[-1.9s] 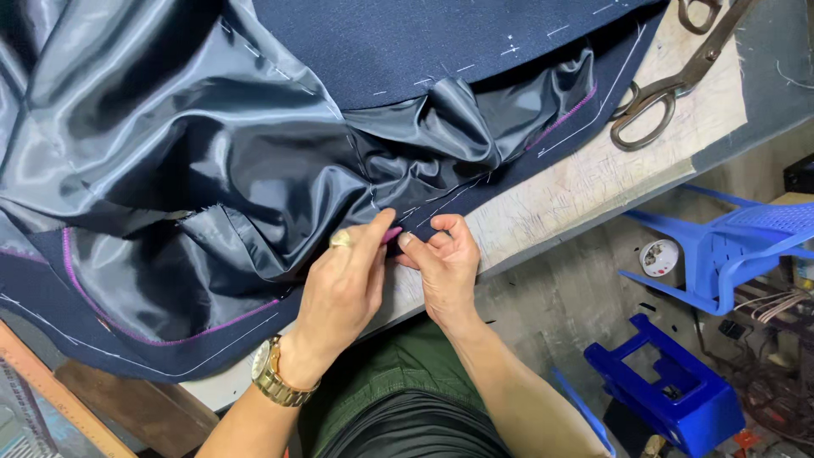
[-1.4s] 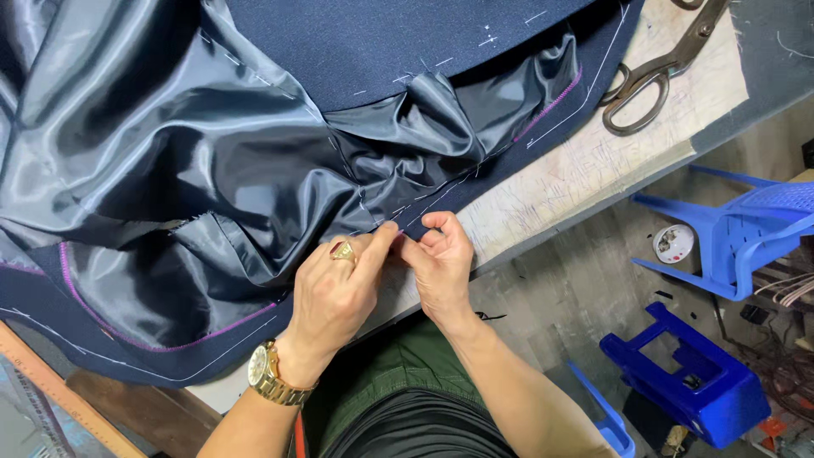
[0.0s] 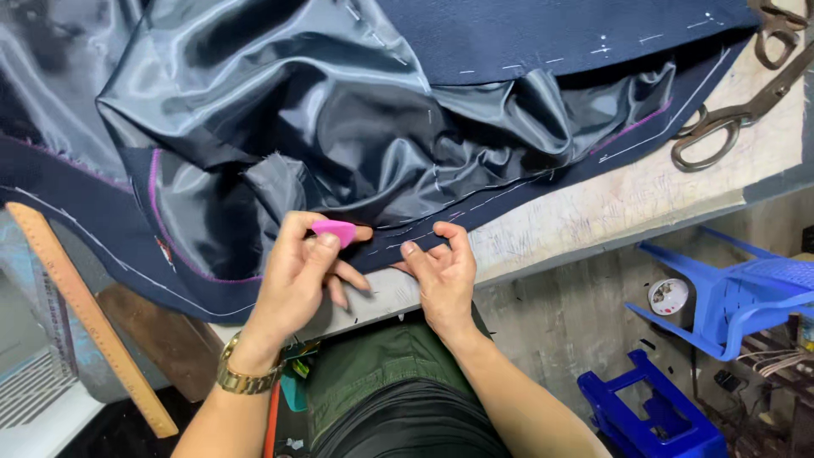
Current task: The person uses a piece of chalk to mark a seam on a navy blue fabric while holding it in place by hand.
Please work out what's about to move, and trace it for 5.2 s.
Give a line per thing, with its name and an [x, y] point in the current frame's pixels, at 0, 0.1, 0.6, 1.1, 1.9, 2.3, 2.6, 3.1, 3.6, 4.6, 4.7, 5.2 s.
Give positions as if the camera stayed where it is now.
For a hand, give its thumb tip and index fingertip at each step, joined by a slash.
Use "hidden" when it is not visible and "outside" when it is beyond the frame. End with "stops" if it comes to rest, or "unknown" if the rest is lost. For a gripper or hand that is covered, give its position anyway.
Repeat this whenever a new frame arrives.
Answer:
pink triangular tailor's chalk: [333, 232] [351, 234] [378, 256] [384, 257] [383, 267] [383, 268] [383, 269] [396, 244] [410, 242] stops
left hand: [331, 236]/[335, 228] [347, 236]/[351, 231] [379, 259]/[377, 257] [385, 260]/[382, 258] [383, 270]/[382, 267] [384, 270]/[381, 268] [384, 270]/[381, 269] [394, 246]/[391, 242] [409, 243]/[414, 235] [408, 253]/[405, 251] [408, 252]/[404, 249] [413, 247]/[411, 244]
right hand: [410, 247]/[435, 231] [404, 250]/[429, 232] [411, 249]/[439, 231] [417, 250]/[450, 240] [410, 247]/[431, 250] [411, 248]/[432, 250] [410, 248]/[432, 250] [408, 246]/[431, 251] [408, 246]/[431, 252] [429, 243]/[452, 242] stops

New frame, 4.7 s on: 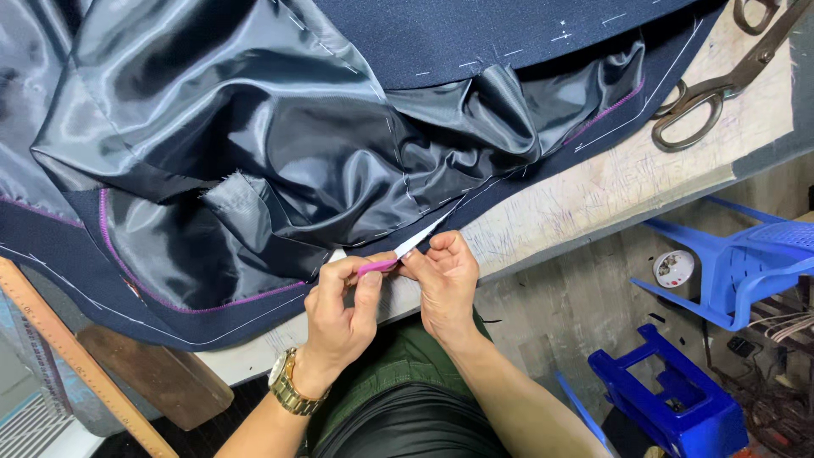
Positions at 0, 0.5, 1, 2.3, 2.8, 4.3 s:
pink triangular tailor's chalk: [376, 267] [378, 263] [404, 247] [402, 258] [403, 258] [476, 180]
navy jacket with satin lining: [314, 145] [316, 145] [316, 142] [321, 141] [321, 142] [341, 115]
left hand: [373, 269]/[370, 266] [376, 265]/[375, 262] [400, 249]/[402, 248] [401, 261]/[397, 258] [401, 259]/[402, 255] [468, 182]/[471, 180]
right hand: [404, 250]/[429, 245] [403, 246]/[431, 246] [402, 246]/[429, 246] [419, 241]/[449, 232] [422, 243]/[449, 235] [501, 196]/[528, 180]

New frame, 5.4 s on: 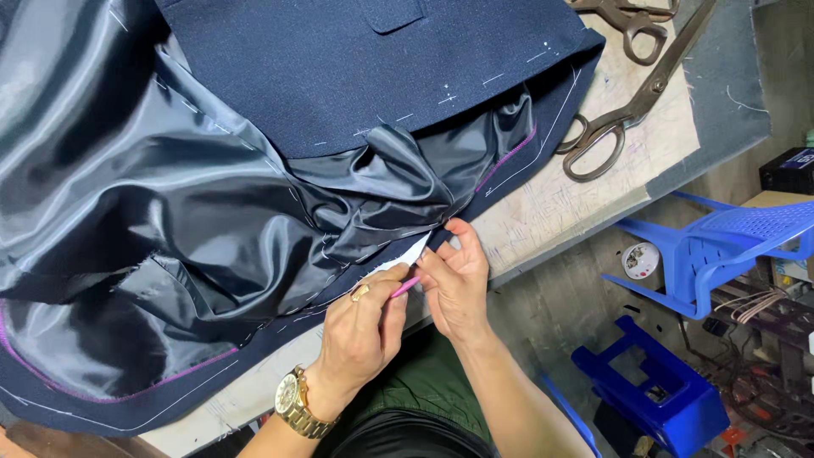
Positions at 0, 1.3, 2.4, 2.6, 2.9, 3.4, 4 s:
pink triangular tailor's chalk: [404, 288] [357, 276] [383, 302] [385, 302] [383, 282] [344, 290] [360, 311]
left hand: [400, 295]/[398, 278] [356, 283]/[356, 273] [378, 309]/[376, 299] [380, 310]/[376, 298] [374, 289]/[372, 285] [340, 299]/[337, 291] [357, 318]/[353, 307]
right hand: [421, 250]/[444, 228] [399, 262]/[423, 240] [401, 266]/[423, 241] [400, 266]/[423, 242] [399, 266]/[425, 243] [394, 269]/[417, 248] [384, 277]/[410, 254]

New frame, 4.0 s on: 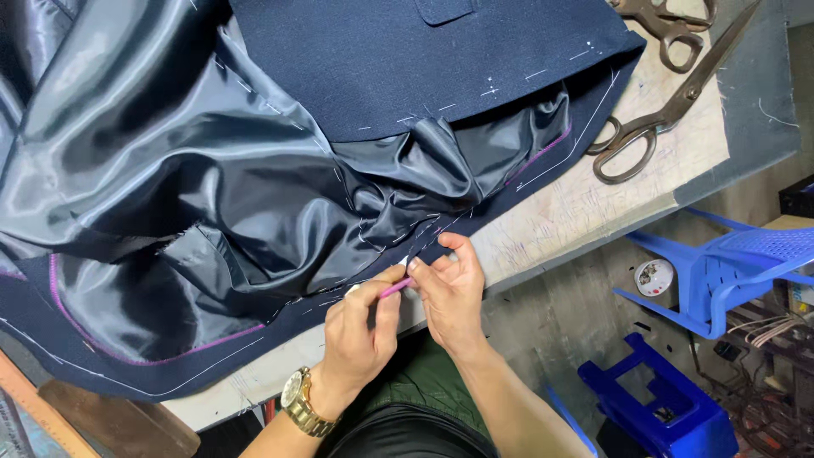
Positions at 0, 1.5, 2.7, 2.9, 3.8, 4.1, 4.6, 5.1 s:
pink triangular tailor's chalk: [396, 288] [382, 323] [376, 330] [376, 330] [328, 256] [337, 263] [368, 268] [371, 272]
navy jacket with satin lining: [282, 176] [286, 173] [269, 171] [267, 166] [238, 162] stops
left hand: [391, 295]/[388, 284] [380, 330]/[384, 320] [323, 320]/[343, 292] [335, 265]/[339, 227] [328, 256]/[326, 252] [339, 272]/[335, 251] [354, 275]/[366, 264] [354, 276]/[370, 266]
right hand: [414, 262]/[439, 242] [439, 255]/[459, 237] [442, 207]/[481, 163] [440, 201]/[478, 165] [411, 272]/[438, 257] [369, 272]/[391, 260] stops

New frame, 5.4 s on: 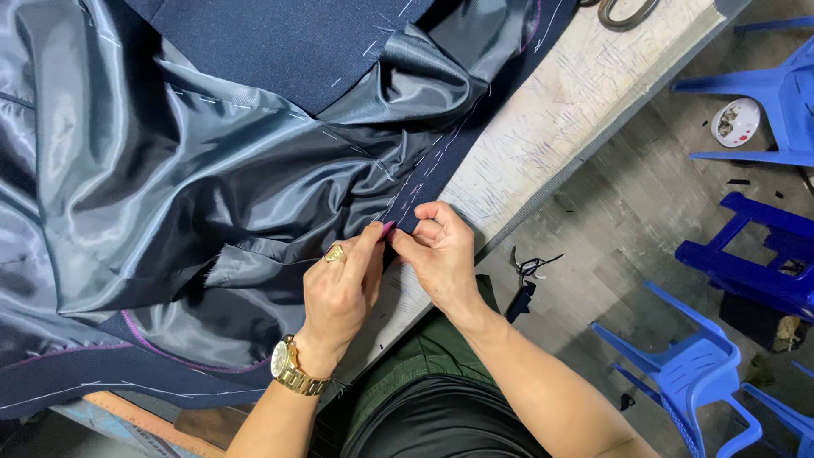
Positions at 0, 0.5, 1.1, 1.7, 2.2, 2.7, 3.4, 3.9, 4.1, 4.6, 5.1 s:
pink triangular tailor's chalk: [387, 229] [388, 230] [391, 221] [407, 213] [407, 202] [421, 196] [431, 179] [436, 178] [421, 177] [442, 166] [442, 165]
navy jacket with satin lining: [229, 173] [229, 174] [232, 169] [236, 167] [235, 163] [238, 165] [242, 160] [244, 159] [244, 154] stops
left hand: [376, 240]/[382, 224] [374, 242]/[383, 223] [386, 232]/[387, 213] [394, 227]/[405, 206] [399, 213]/[400, 193] [409, 209]/[418, 190] [422, 190]/[428, 170] [421, 192]/[433, 173] [420, 187]/[422, 166] [436, 177]/[441, 155] [435, 176]/[443, 154]
right hand: [390, 233]/[411, 217] [392, 232]/[412, 218] [404, 218]/[425, 196] [407, 219]/[427, 199] [421, 203]/[440, 187] [419, 204]/[440, 186] [431, 182]/[454, 160] [428, 185]/[453, 162] [449, 164]/[471, 144] [442, 173]/[465, 145] [443, 173]/[465, 145]

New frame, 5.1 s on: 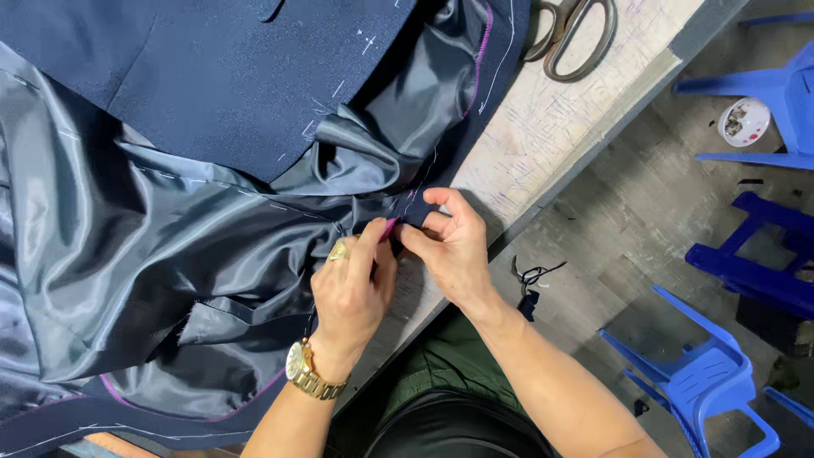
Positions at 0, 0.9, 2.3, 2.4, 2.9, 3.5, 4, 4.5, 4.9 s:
pink triangular tailor's chalk: [388, 229] [397, 220] [391, 324] stops
navy jacket with satin lining: [201, 226] [205, 223] [179, 279] [180, 277] [185, 276] [192, 267] [200, 269] stops
left hand: [381, 241]/[385, 222] [390, 232]/[395, 212] [326, 319]/[316, 308] [328, 320]/[319, 307] [339, 318]/[333, 304] [330, 375]/[328, 336] [321, 382]/[328, 346] [350, 326]/[345, 310] [344, 327]/[356, 302]
right hand: [398, 228]/[420, 198] [410, 208]/[433, 181] [356, 251]/[375, 219] [351, 249]/[368, 218] [365, 256]/[376, 221] [430, 217]/[471, 178] [430, 215]/[459, 190] [380, 275]/[396, 229] [381, 266]/[386, 225]

